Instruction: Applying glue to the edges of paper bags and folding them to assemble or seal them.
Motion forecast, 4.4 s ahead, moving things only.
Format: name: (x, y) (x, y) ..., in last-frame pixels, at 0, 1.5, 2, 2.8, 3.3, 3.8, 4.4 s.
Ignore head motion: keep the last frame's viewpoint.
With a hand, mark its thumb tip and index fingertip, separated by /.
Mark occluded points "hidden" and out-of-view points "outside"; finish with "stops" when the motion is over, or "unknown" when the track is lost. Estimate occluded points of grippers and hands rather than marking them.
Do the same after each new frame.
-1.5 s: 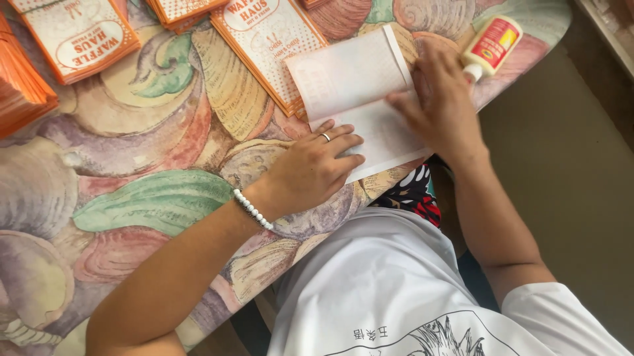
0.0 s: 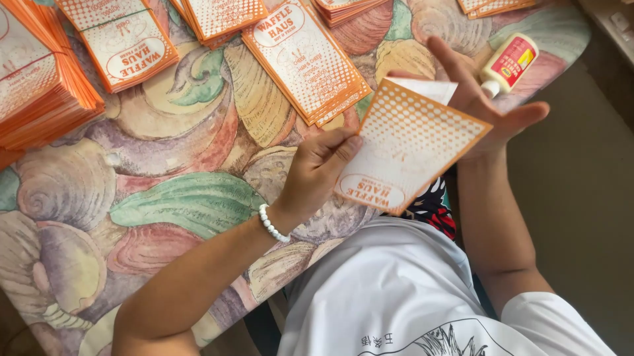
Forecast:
orange and white Waffle Haus paper bag: (408, 146) (380, 153) (373, 143) (392, 127) (397, 136) (397, 142) (397, 143)
left hand: (357, 143)/(369, 143) (353, 131)/(358, 120) (364, 145)/(369, 132) (328, 119)/(335, 89) (349, 125)/(346, 109) (342, 121)/(343, 115) (341, 121)/(342, 118)
right hand: (547, 114)/(437, 39) (420, 123)/(444, 91) (375, 140)/(385, 139) (430, 138)/(456, 82) (441, 121)/(490, 68) (443, 117)/(492, 63) (442, 113)/(488, 59)

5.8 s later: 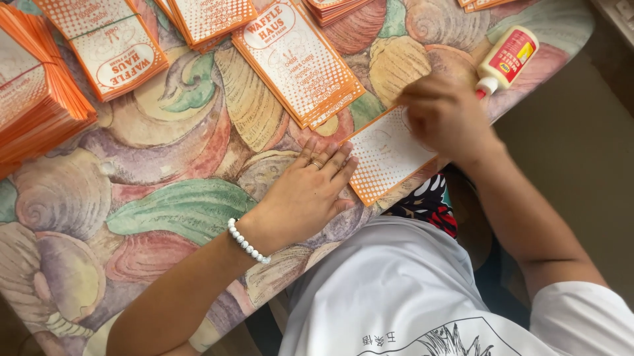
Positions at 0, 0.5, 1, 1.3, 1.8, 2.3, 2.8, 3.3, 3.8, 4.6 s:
orange and white Waffle Haus paper bag: (394, 150) (398, 147) (404, 125) (461, 20) (424, 6) outside outside (468, 2) stops
orange and white Waffle Haus paper bag: (295, 61) (295, 61) (295, 61) (295, 61) (295, 61) (295, 61) (295, 61) (299, 57) (333, 90) (359, 98)
left hand: (354, 204)/(356, 160) (354, 202)/(359, 159) (377, 208)/(389, 166) (360, 169)/(356, 142) (313, 138)/(309, 130) (315, 140)/(309, 135) (315, 139)/(311, 129) (313, 141)/(309, 135) (323, 133)/(326, 123) (329, 161)/(334, 161)
right hand: (410, 110)/(400, 113) (438, 94)/(431, 98) (435, 154)/(454, 127) (516, 13)/(504, 4) (337, 72)/(357, 51) outside outside (348, 78)/(344, 54) (375, 132)/(375, 137) (437, 99)/(445, 80)

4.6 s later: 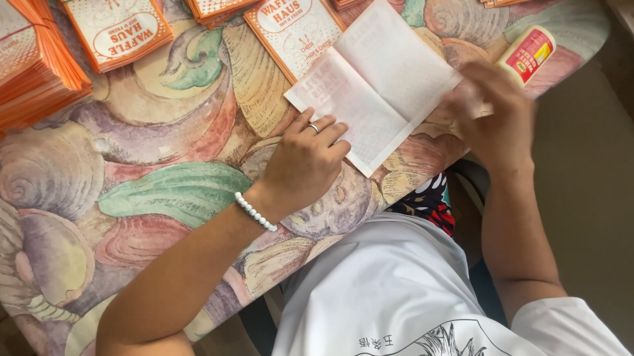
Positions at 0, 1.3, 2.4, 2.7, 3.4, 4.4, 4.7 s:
orange and white Waffle Haus paper bag: (374, 87) (383, 90) (380, 97) stops
white glue bottle with red label and tip: (527, 56) (561, 123) (453, 130) (411, 160) (414, 162) (444, 138) (440, 140)
left hand: (337, 150)/(343, 151) (360, 162)/(362, 138) (361, 162)/(360, 133) stops
right hand: (453, 94)/(463, 74) (587, 110)/(572, 94) (433, 116)/(449, 116) (395, 149)/(412, 141) (398, 149)/(415, 142) (430, 123)/(448, 119) (430, 126)/(452, 120)

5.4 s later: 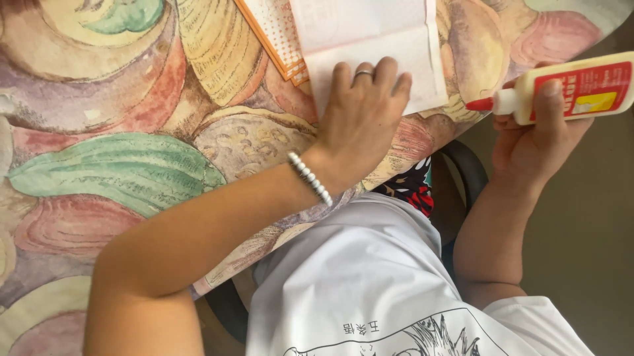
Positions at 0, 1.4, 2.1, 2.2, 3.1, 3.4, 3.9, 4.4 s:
orange and white Waffle Haus paper bag: (367, 40) (368, 51) (369, 49) (369, 48) (370, 49) (371, 48) (368, 50) (373, 78)
white glue bottle with red label and tip: (570, 91) (425, 142) (491, 107) (483, 110) (538, 91) (517, 99) (578, 76) (545, 24)
left hand: (380, 107)/(400, 78) (354, 139)/(373, 102) (352, 139)/(373, 102) (352, 139)/(373, 101) (353, 138)/(375, 102) (352, 139)/(375, 102) (353, 139)/(375, 103) (346, 145)/(352, 137)
right hand: (549, 82)/(543, 83) (394, 129)/(419, 116) (456, 88)/(474, 87) (449, 92)/(469, 90) (501, 69)/(510, 83) (485, 80)/(504, 85) (539, 56)/(556, 64) (506, 19)/(578, 7)

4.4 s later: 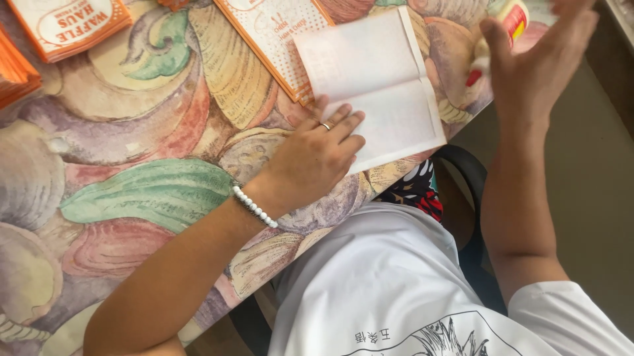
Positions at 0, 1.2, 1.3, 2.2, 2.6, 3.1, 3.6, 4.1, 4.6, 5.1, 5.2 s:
orange and white Waffle Haus paper bag: (369, 91) (380, 187) (401, 187) (391, 120) (398, 134) (395, 146) (381, 98) (384, 121) (380, 117) (384, 120) (389, 118)
left hand: (352, 151)/(356, 145) (367, 151)/(360, 177) (367, 155)/(375, 167) (367, 116)/(355, 74) (373, 124)/(377, 109) (385, 141)/(385, 129) (312, 91)/(308, 70) (329, 100)/(329, 101) (320, 93)/(321, 85) (326, 101)/(326, 94) (329, 111)/(328, 94)
right hand: (476, 31)/(533, 14) (418, 148)/(403, 140) (442, 150)/(415, 125) (406, 97)/(480, 16) (413, 111)/(460, 42) (410, 129)/(415, 117) (407, 127)/(434, 59) (423, 117)/(447, 51) (426, 92)/(458, 45) (424, 84)/(444, 47) (417, 78)/(429, 50)

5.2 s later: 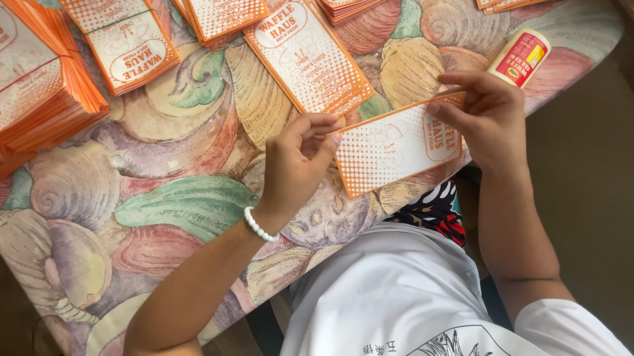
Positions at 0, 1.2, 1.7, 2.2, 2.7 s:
orange and white Waffle Haus paper bag: (398, 145) (400, 141) (395, 145) (442, 125) hidden
left hand: (340, 138)/(340, 124) (356, 191)/(354, 153) (355, 194)/(361, 155) (371, 212)/(373, 172) (333, 166)/(317, 119)
right hand: (428, 107)/(440, 82) (370, 142)/(363, 144) (460, 114)/(448, 113) (477, 129)/(480, 128) (404, 30)/(413, 9)

